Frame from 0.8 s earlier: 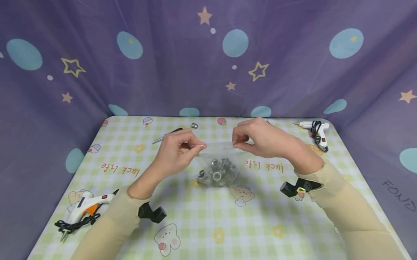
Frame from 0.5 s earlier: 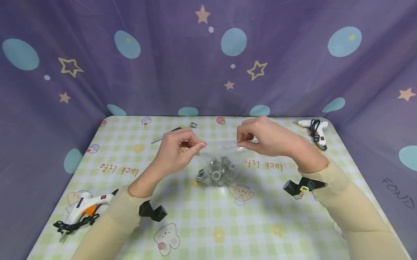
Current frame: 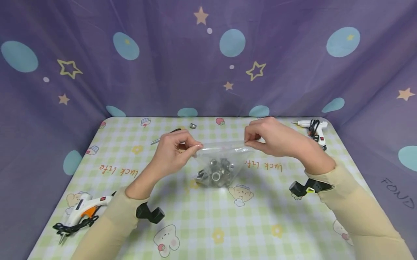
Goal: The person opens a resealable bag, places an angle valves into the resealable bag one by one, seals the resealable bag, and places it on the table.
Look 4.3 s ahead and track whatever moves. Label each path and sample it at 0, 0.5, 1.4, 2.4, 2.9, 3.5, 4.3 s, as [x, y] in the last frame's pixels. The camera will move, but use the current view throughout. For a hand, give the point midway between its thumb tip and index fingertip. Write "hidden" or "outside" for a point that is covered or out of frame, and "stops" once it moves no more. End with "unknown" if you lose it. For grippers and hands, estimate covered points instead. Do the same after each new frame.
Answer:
left hand: [195, 150] [192, 150] [191, 146] [204, 169] [203, 165] [199, 153] [202, 163]
right hand: [243, 146] [251, 144] [255, 146] [238, 164] [240, 163] [233, 152] [231, 164]

